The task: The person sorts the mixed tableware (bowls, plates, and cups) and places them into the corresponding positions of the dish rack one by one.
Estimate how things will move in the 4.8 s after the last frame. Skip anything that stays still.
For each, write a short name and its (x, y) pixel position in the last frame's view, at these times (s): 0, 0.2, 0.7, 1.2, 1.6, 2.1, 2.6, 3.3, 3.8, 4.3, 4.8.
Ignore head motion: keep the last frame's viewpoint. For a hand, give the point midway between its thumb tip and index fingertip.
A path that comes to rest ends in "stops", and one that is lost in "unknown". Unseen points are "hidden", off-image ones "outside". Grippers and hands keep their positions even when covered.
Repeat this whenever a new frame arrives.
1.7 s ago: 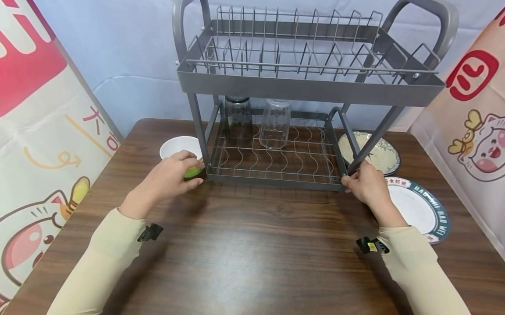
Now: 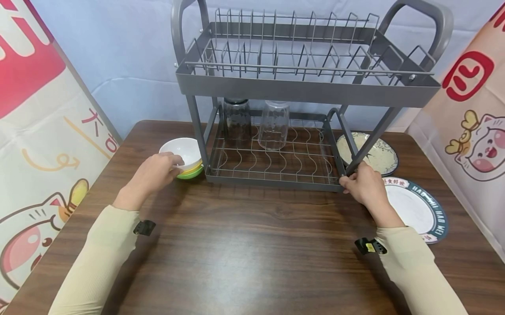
white bowl: (181, 152) (181, 152) (178, 143) (176, 144) (172, 149) (174, 155) (175, 168) (187, 177) (192, 176) (203, 168) (214, 158)
left hand: (187, 168) (186, 167) (183, 159) (181, 159) (177, 162) (174, 162) (174, 169) (183, 177) (187, 178) (196, 171) (207, 164)

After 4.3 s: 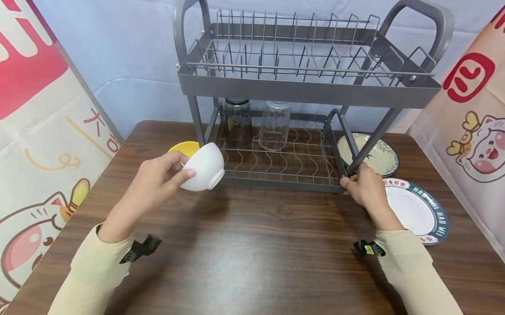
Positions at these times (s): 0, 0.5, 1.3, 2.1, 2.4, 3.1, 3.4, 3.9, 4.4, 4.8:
white bowl: (204, 168) (215, 158) (228, 149) (230, 147) (231, 149) stops
left hand: (197, 171) (208, 164) (220, 159) (225, 157) (226, 158) (231, 158) (233, 159) (234, 161) (234, 163) (230, 166)

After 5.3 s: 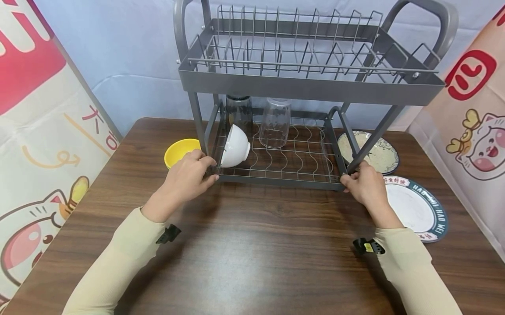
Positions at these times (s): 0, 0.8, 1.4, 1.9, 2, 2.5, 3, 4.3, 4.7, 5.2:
left hand: (221, 171) (207, 172) (193, 169) (194, 171) (195, 171) (193, 173) (194, 173) (186, 164) (183, 161) (183, 161)

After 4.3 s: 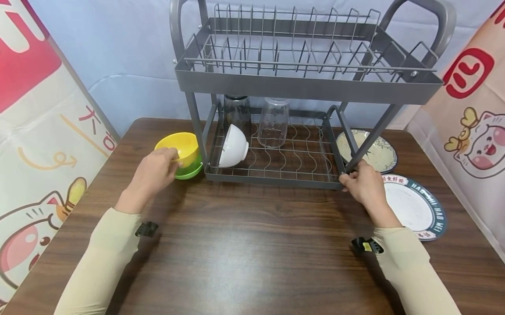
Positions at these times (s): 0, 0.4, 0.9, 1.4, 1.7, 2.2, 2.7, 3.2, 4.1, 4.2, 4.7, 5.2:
yellow bowl: (178, 148) (175, 145) (174, 145) (172, 150) (174, 152) (177, 162) (188, 170) (198, 176) (215, 179) (218, 179) (230, 173) (239, 167)
left hand: (184, 164) (181, 161) (180, 162) (179, 165) (181, 167) (183, 174) (190, 180) (198, 183) (215, 183) (218, 183) (228, 180) (237, 174)

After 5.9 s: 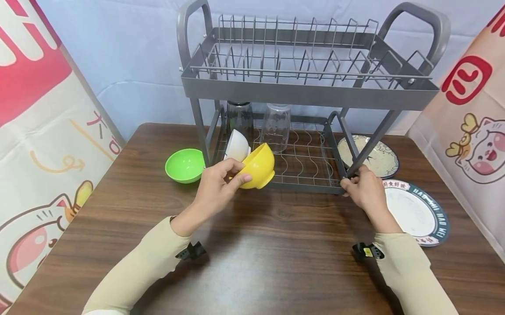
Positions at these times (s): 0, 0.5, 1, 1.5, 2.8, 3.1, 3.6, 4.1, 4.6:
yellow bowl: (256, 167) (259, 163) (257, 157) (255, 152) stops
left hand: (254, 176) (255, 168) (254, 159) (253, 157) (252, 155) (252, 156) (250, 158) (248, 156) (243, 167)

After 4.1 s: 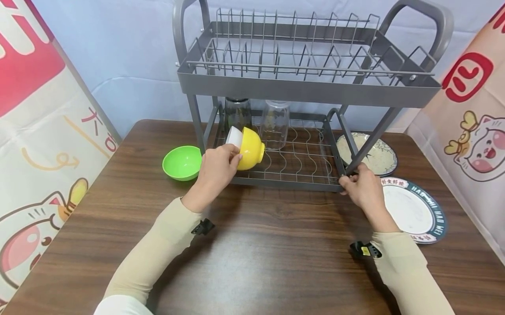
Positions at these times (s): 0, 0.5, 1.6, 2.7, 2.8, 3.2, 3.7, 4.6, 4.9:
left hand: (246, 153) (241, 165) (227, 185) (209, 177) (208, 177) (198, 177) (193, 179) (191, 179) (189, 180)

